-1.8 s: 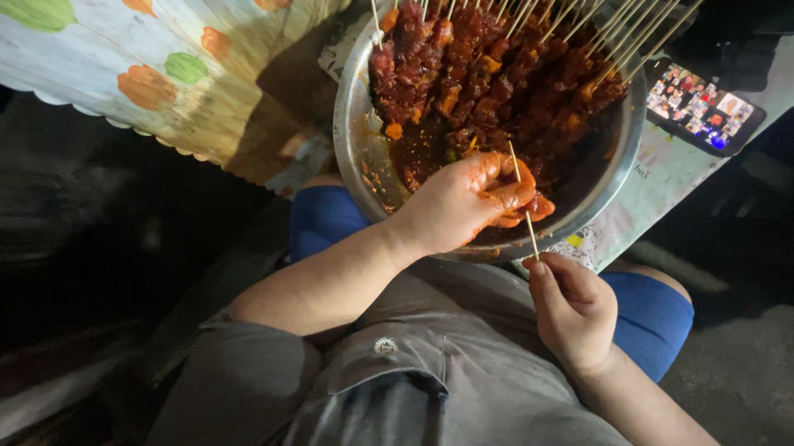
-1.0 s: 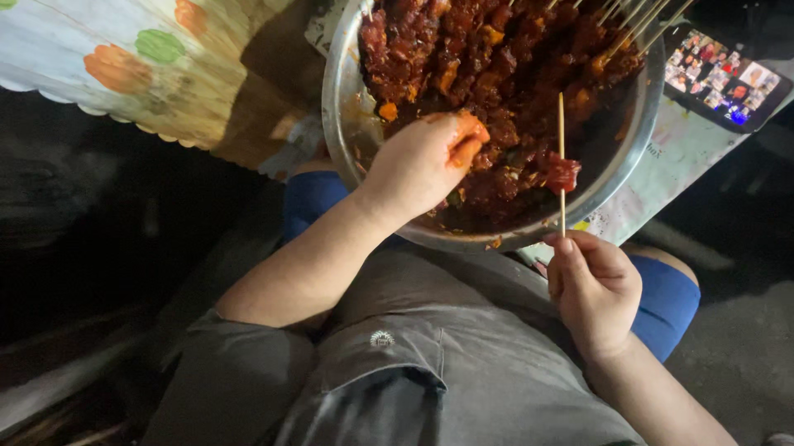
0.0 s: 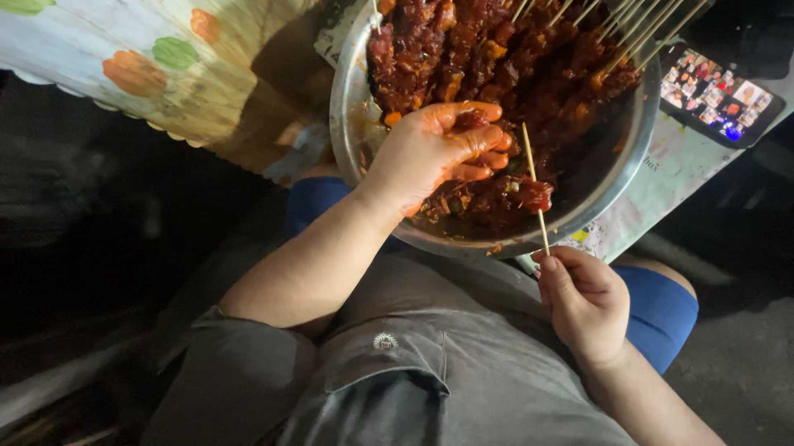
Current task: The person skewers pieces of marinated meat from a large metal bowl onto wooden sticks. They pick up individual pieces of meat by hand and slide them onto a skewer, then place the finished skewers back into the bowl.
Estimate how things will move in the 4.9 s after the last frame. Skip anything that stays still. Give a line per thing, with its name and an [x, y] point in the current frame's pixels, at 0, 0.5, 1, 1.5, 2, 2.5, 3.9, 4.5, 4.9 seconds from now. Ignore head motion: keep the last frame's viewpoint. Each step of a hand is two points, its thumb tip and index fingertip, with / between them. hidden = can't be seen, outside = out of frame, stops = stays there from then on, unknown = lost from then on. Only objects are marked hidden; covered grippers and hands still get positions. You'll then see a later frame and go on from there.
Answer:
wooden skewer: [536, 192] [508, 200] [526, 196] [507, 201] [512, 204] [523, 203] [548, 182] stops
small marinated meat chunk: [535, 196] [511, 210] [527, 202] [509, 210] [514, 212] [525, 213] [549, 189] stops
marinated meat chunk: [471, 121] [490, 130] [496, 137] [486, 131] [499, 138] [519, 186] [547, 160] stops
left hand: [487, 129]/[500, 117] [474, 109]/[496, 109] [477, 113]/[492, 124] [475, 114]/[492, 107] [487, 123]/[502, 122] [516, 161]/[531, 168] [428, 195]/[425, 186] [458, 176]/[451, 164] [459, 147]/[468, 140]
right hand: [549, 263]/[539, 259] [531, 272]/[520, 265] [542, 268]/[533, 261] [530, 274]/[521, 265] [533, 272]/[522, 265] [536, 275]/[526, 266] [559, 262]/[551, 258] stops

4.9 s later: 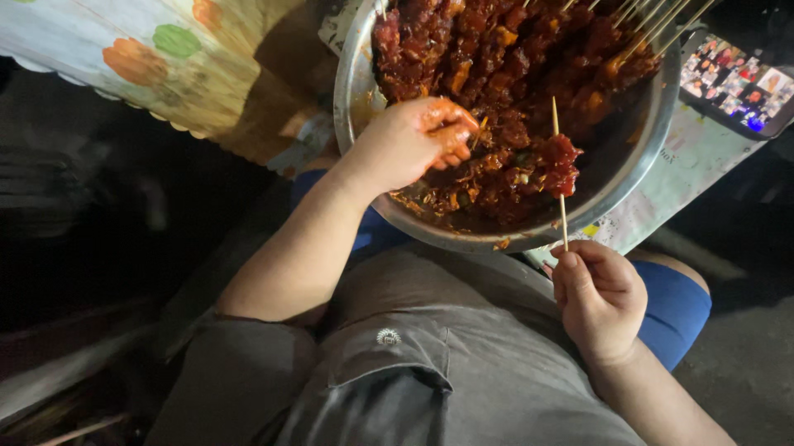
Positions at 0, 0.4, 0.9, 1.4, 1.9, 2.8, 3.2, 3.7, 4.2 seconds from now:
wooden skewer: [561, 176] [561, 174] [560, 177] [533, 185] [512, 191] [520, 190] [518, 196] stops
small marinated meat chunk: [561, 182] [561, 180] [560, 183] [534, 188] [514, 198] [522, 194] [519, 200] stops
marinated meat chunk: [560, 152] [560, 150] [557, 154] [527, 161] [505, 175] [514, 174] [512, 178] [519, 185] [515, 184]
red marinated meat strip: hidden hidden hidden [469, 95] [478, 116] [493, 130] [496, 134] [507, 147] [503, 148]
left hand: [467, 137]/[477, 129] [416, 159]/[418, 156] [420, 168]/[419, 157] [468, 101]/[485, 87] [473, 89]/[483, 80] [473, 98]/[488, 100] [481, 117]/[494, 114] [493, 131]/[506, 123] [492, 118]/[511, 107]
right hand: [570, 259]/[560, 255] [569, 259]/[560, 253] [570, 259]/[561, 253] [551, 263]/[543, 256] [538, 268]/[529, 259] [541, 264]/[536, 256] [541, 268]/[534, 257] stops

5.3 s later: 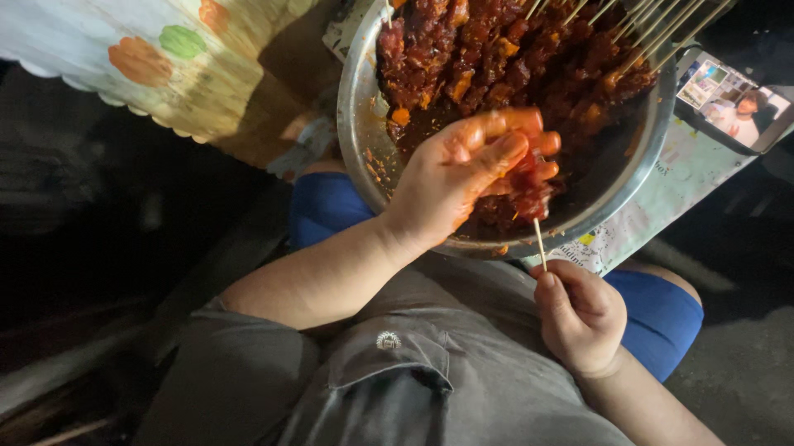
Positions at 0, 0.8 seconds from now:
wooden skewer: [535, 208] [541, 183]
marinated meat chunk: [531, 187] [544, 198]
red marinated meat strip: [526, 159] [533, 121]
left hand: [506, 148]/[534, 133] [547, 175]/[562, 161]

